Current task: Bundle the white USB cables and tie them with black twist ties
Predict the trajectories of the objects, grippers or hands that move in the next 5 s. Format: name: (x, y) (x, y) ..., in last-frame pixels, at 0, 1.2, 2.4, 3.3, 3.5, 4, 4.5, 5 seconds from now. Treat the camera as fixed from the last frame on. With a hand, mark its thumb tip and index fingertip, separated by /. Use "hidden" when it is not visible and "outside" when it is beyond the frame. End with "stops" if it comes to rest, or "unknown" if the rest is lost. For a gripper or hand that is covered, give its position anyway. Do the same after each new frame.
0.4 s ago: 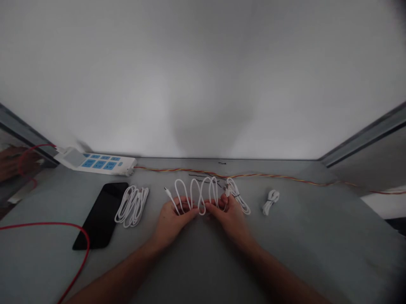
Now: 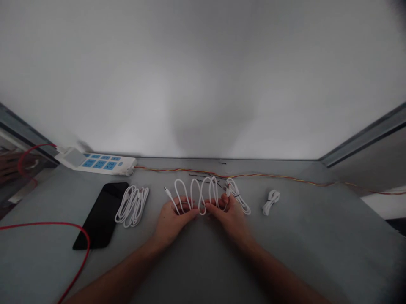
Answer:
white USB cable: (199, 195) (199, 195) (199, 200) (199, 213) (199, 210) (188, 203) (191, 202) (198, 204)
black twist tie: hidden hidden hidden (207, 181) (207, 181) (205, 181) (208, 191) (194, 200)
left hand: (199, 209)/(194, 204) (199, 209)/(194, 205) (192, 200)/(199, 201) (197, 205)/(204, 198) (203, 219)/(203, 196) (190, 198)/(189, 213) (194, 202)/(200, 197) (199, 207)/(204, 205)
right hand: (205, 202)/(222, 203) (206, 202)/(222, 202) (205, 204)/(209, 192) (197, 214)/(193, 216) (202, 210)/(198, 221) (217, 193)/(210, 184) (216, 193)/(210, 190) (208, 205)/(202, 197)

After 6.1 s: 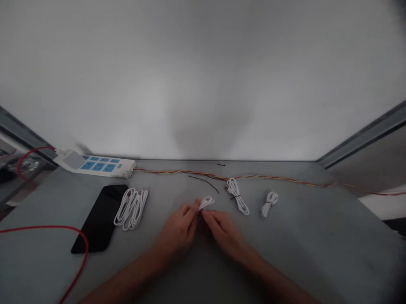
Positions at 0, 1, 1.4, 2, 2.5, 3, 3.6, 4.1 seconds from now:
white USB cable: (202, 208) (202, 224) (204, 229) (203, 219) (214, 207) (236, 203) (238, 192) (238, 192)
white USB cable: (136, 209) (136, 209) (136, 209) (136, 209) (136, 209) (149, 210) (184, 212) (187, 218)
white USB cable: (237, 196) (237, 196) (237, 196) (237, 196) (237, 196) (248, 186) (256, 193) (256, 193)
black twist tie: (199, 213) (201, 216) (204, 219) (203, 213) (213, 204) (236, 200) (243, 200) (243, 200)
left hand: (196, 216)/(203, 201) (190, 222)/(203, 203) (196, 225)/(208, 218) (194, 226)/(207, 211) (183, 205)/(183, 199) (181, 207)/(184, 196) (192, 213)/(192, 208) (191, 202)/(191, 201)
right hand: (201, 212)/(207, 232) (204, 216)/(207, 226) (205, 221)/(207, 229) (204, 214)/(202, 223) (216, 203)/(216, 209) (240, 196)/(244, 206) (212, 208)/(209, 206) (201, 230)/(201, 227)

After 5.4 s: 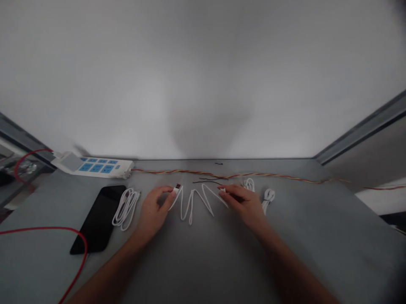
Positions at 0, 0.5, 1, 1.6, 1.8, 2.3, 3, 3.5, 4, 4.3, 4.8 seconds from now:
white USB cable: (193, 203) (193, 204) (194, 201) (194, 201) (194, 201) (194, 201) (194, 200) (193, 201) (195, 209) (197, 218) (195, 209)
left hand: (174, 192)/(173, 191) (179, 198)/(179, 193) (184, 208)/(186, 203) (185, 208)/(187, 204) (185, 208)/(188, 205) (185, 209)/(187, 205) (186, 209)/(188, 205) (185, 205)/(187, 198) (184, 205)/(179, 204) (192, 222)/(187, 209) (193, 210)/(178, 204)
right hand: (220, 192)/(216, 189) (218, 198)/(213, 195) (214, 203)/(210, 201) (212, 207)/(207, 205) (212, 207)/(207, 205) (213, 206)/(207, 205) (212, 207)/(207, 205) (213, 202)/(208, 198) (210, 204)/(212, 207) (206, 207)/(211, 208) (201, 213)/(209, 212)

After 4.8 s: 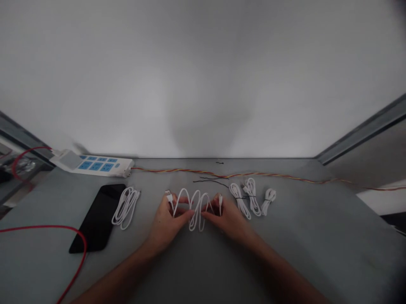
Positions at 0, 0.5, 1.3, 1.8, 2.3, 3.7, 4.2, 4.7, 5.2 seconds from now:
white USB cable: (196, 209) (197, 209) (202, 207) (200, 208) (196, 204) (198, 202) (198, 201) (200, 199) (201, 198)
left hand: (194, 210)/(178, 204) (197, 210)/(183, 201) (197, 210)/(191, 197) (203, 217)/(203, 204) (198, 210)/(198, 203) (198, 210)/(195, 201) (198, 208)/(195, 203) (197, 208)/(193, 201) (197, 209)/(193, 200)
right hand: (202, 213)/(209, 211) (204, 203)/(208, 198) (206, 200)/(205, 201) (205, 200)/(205, 202) (209, 195)/(201, 203) (206, 200)/(218, 203) (203, 203)/(220, 205) (206, 200)/(223, 203) (207, 198)/(224, 200)

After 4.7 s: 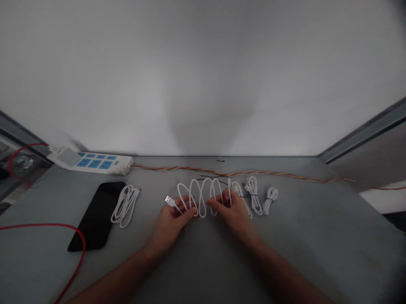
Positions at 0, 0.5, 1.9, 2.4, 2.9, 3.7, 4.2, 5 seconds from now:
white USB cable: (201, 198) (201, 197) (201, 196) (201, 196) (201, 196) (200, 198) (194, 207) (188, 202)
left hand: (198, 206)/(193, 199) (198, 207)/(193, 198) (197, 206)/(192, 198) (197, 206)/(192, 198) (196, 206)/(192, 198) (197, 208)/(194, 196) (194, 210)/(200, 197) (189, 199)/(191, 214)
right hand: (207, 199)/(224, 201) (208, 197)/(225, 199) (208, 196)/(226, 198) (209, 196)/(226, 198) (209, 196)/(226, 198) (207, 197)/(217, 189) (197, 215)/(188, 214) (221, 189)/(219, 181)

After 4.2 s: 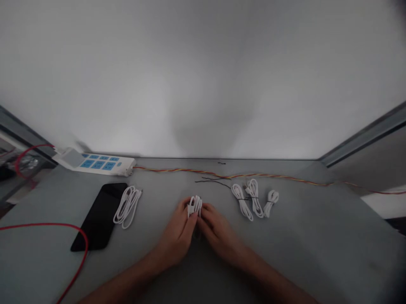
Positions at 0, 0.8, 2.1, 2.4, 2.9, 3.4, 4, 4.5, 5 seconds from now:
white USB cable: (195, 209) (190, 204) (199, 209) (200, 207) (202, 209) (203, 207) (203, 226) (200, 213) (230, 196)
black twist tie: (213, 181) (211, 184) (191, 214) (195, 214) (198, 213) (202, 207) (206, 220) (202, 213) (230, 195)
left hand: (195, 212)/(201, 198) (191, 201)/(192, 215) (199, 212)/(205, 201) (196, 213)/(203, 201) (196, 217)/(202, 200) (194, 223)/(203, 197) (200, 226)/(207, 213) (196, 214)/(198, 203) (162, 195)/(158, 184)
right hand: (198, 216)/(189, 216) (222, 191)/(220, 183) (199, 213)/(194, 220) (196, 212)/(199, 229) (196, 215)/(197, 224) (202, 210)/(204, 216) (206, 221)/(206, 226) (206, 213)/(200, 215) (237, 194)/(234, 197)

